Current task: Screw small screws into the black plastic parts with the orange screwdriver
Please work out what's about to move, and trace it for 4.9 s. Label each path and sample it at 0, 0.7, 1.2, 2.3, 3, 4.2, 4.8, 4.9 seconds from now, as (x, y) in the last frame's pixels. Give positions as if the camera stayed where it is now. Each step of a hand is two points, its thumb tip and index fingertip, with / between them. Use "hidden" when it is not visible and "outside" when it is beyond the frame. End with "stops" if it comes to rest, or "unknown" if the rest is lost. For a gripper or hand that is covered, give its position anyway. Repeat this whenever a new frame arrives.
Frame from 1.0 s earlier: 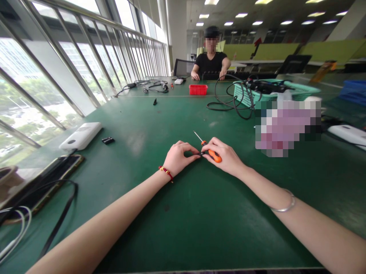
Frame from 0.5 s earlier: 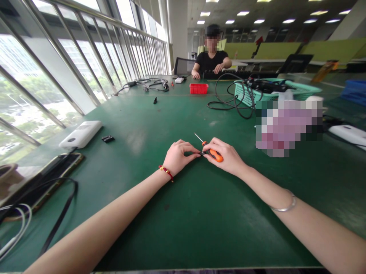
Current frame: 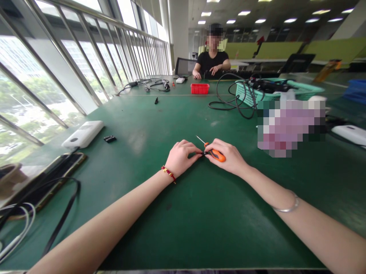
orange and black screwdriver: (213, 151) (212, 152) (211, 150) (220, 144) (217, 147) stops
small black plastic part: (203, 154) (202, 155) (200, 153) (202, 155) (135, 151) (129, 151) (156, 153) (168, 153)
left hand: (201, 155)/(202, 155) (199, 157)/(201, 156) (197, 155)/(200, 155) (201, 159)/(201, 159) (135, 154)/(132, 153) (130, 152)/(123, 152) (158, 153)/(156, 153) (170, 154)/(168, 154)
right hand: (208, 156)/(206, 154) (207, 158)/(205, 154) (206, 156)/(203, 151) (215, 146)/(213, 146) (212, 150)/(210, 149) stops

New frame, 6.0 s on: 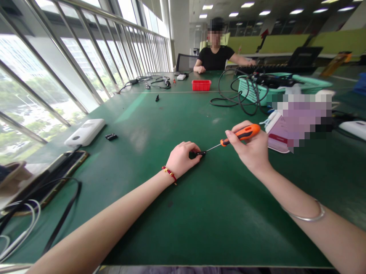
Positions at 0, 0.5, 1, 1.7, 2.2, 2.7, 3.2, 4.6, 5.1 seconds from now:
orange and black screwdriver: (236, 136) (235, 136) (234, 137) (232, 142) (228, 142) (228, 140) (226, 142) (209, 155) (196, 156)
small black plastic part: (200, 154) (199, 153) (198, 152) (196, 150) (193, 146) stops
left hand: (200, 156)/(200, 155) (199, 155)/(200, 154) (196, 155)/(199, 153) (195, 153)/(199, 151) (192, 149)/(196, 148) (191, 150)/(195, 148) (192, 151)/(195, 148) (193, 150)/(194, 147) (192, 148)/(192, 147)
right hand: (227, 132)/(233, 138) (225, 133)/(231, 138) (225, 136)/(231, 129) (222, 136)/(227, 132) (220, 137)/(224, 133) (224, 138)/(230, 131) (222, 142)/(230, 135) (223, 140)/(225, 137) (212, 155)/(201, 151)

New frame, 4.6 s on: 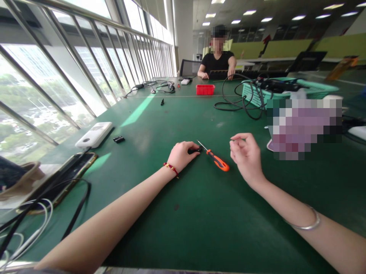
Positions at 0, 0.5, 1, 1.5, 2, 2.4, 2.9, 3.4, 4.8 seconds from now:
orange and black screwdriver: (216, 158) (202, 159) (206, 161) stops
right hand: (230, 143)/(232, 141) (218, 158)/(207, 154) (216, 153)/(208, 150) (210, 152)/(207, 151) (210, 147)/(208, 150) (205, 147)/(206, 148) (205, 149)/(206, 150) stops

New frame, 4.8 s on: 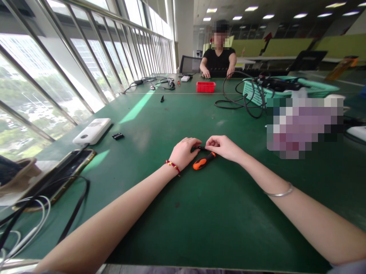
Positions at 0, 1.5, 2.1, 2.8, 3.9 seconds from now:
orange and black screwdriver: (206, 159) (206, 160) (246, 141) (238, 145) (237, 151)
left hand: (197, 150)/(201, 145) (199, 150)/(200, 145) (203, 151)/(201, 150) stops
right hand: (205, 148)/(207, 148) (215, 157)/(210, 156) (237, 140)/(241, 141) (228, 145)/(233, 145) (225, 149)/(232, 144)

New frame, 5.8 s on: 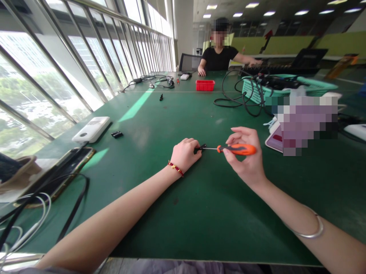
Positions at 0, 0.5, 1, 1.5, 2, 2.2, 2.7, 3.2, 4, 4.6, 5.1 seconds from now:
orange and black screwdriver: (231, 149) (230, 152) (227, 152) (226, 151) (226, 151) (222, 147) (226, 149) (222, 151) (230, 148) (229, 146) (230, 142)
right hand: (223, 150)/(230, 134) (221, 147)/(228, 134) (220, 148)/(224, 140) (219, 150)/(222, 141) (219, 151)/(218, 143) (219, 153)/(223, 136) (221, 145)/(226, 133) (216, 151)/(221, 133) (226, 147)/(225, 149) (227, 145)/(226, 148) (225, 144)/(231, 133)

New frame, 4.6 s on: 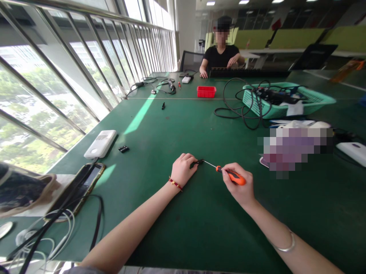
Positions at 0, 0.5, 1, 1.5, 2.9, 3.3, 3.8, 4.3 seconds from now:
orange and black screwdriver: (226, 173) (227, 170) (223, 168) (225, 158) (206, 157) stops
right hand: (224, 172)/(224, 174) (222, 171)/(228, 161) (222, 171)/(222, 167) (225, 163)/(222, 158) (204, 163)/(203, 162) stops

